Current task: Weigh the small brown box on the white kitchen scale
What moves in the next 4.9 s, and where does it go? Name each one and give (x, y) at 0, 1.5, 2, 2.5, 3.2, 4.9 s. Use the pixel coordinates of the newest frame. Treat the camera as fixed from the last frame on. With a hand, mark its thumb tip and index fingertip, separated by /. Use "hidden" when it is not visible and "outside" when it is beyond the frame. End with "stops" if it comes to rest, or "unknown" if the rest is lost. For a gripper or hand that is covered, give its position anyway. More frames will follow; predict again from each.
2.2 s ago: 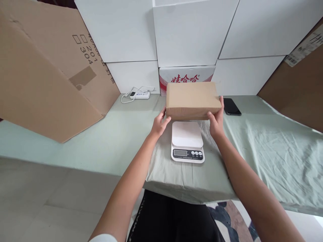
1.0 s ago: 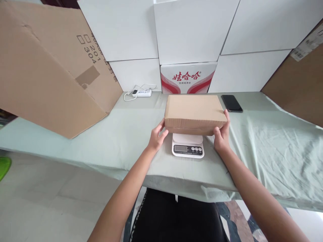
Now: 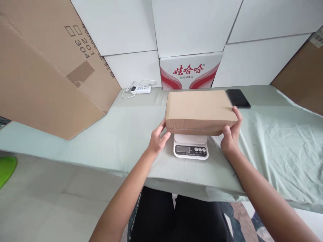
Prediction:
small brown cardboard box: (199, 113) (194, 99) (194, 99) (193, 99) (195, 97) (199, 117)
left hand: (170, 131)/(170, 117) (172, 108)/(175, 103) (160, 103)/(159, 99) (169, 107)/(171, 102) (171, 114)/(170, 102) (154, 131)/(148, 114)
right hand: (223, 127)/(231, 108) (215, 103)/(216, 92) (218, 103)/(223, 92) unknown

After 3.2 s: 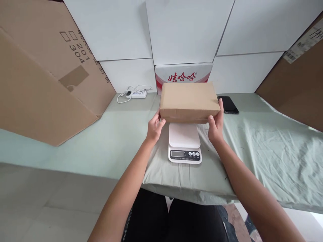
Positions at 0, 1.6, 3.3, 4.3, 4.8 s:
small brown cardboard box: (189, 103) (192, 122) stops
left hand: (165, 119)/(165, 107) (149, 135)/(142, 119) (155, 136)/(160, 123) (145, 133)/(142, 146) (150, 126)/(143, 142)
right hand: (208, 118)/(218, 99) (232, 134)/(234, 118) (228, 129)/(222, 137) (231, 126)/(228, 143) (229, 124)/(226, 141)

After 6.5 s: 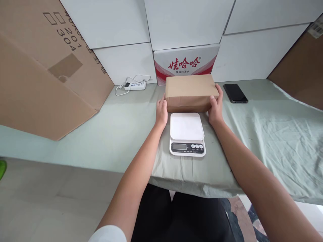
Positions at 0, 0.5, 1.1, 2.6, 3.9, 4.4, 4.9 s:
small brown cardboard box: (191, 93) (190, 94) (190, 94) (191, 92) (196, 111) (197, 112) (201, 107)
left hand: (164, 97)/(167, 95) (132, 97)/(133, 93) (145, 98)/(149, 96) (167, 99)/(169, 97) (161, 127)/(166, 114) (146, 123)/(151, 110) (158, 122)/(167, 112)

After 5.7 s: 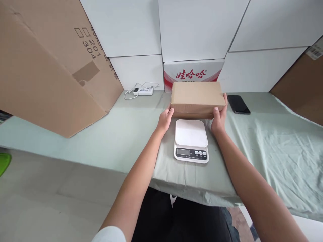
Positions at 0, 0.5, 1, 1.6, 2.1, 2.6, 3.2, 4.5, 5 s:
small brown cardboard box: (197, 99) (195, 102) (194, 103) (194, 103) (194, 103) (196, 102) (205, 116) (203, 121) (203, 121)
right hand: (215, 108)/(220, 93) (211, 106)/(216, 95) (221, 106)/(227, 94) (218, 107)/(214, 102) (215, 107)/(213, 102) (209, 110)/(215, 96) (222, 133)/(240, 113) unknown

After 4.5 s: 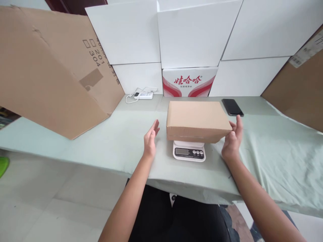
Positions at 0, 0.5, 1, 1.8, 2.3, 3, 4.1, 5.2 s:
small brown cardboard box: (197, 122) (197, 122) (198, 120) (191, 103) stops
left hand: (152, 128)/(157, 119) (155, 130)/(161, 120) (164, 132)/(169, 124) (169, 108)/(174, 110) (170, 108)/(173, 109) (168, 108)/(172, 108) (168, 109)/(172, 110) (170, 111)/(173, 110)

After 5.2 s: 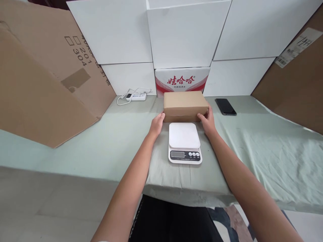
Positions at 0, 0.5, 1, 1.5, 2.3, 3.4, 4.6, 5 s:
small brown cardboard box: (185, 106) (185, 106) (192, 99) (191, 122) (191, 122) (192, 106) (185, 107) (185, 107)
left hand: (164, 112)/(167, 111) (161, 110)/(163, 109) (162, 115)/(166, 107) (160, 139)/(164, 125) (155, 137)/(158, 124) (155, 118)/(162, 109) (165, 111)/(166, 109) (153, 108)/(153, 105)
right hand: (196, 115)/(201, 102) (196, 114)/(206, 100) (202, 118)/(222, 98) (206, 139)/(221, 120) (215, 135)/(222, 118) (215, 120)/(225, 99) (198, 113)/(205, 102) (205, 111)/(214, 101)

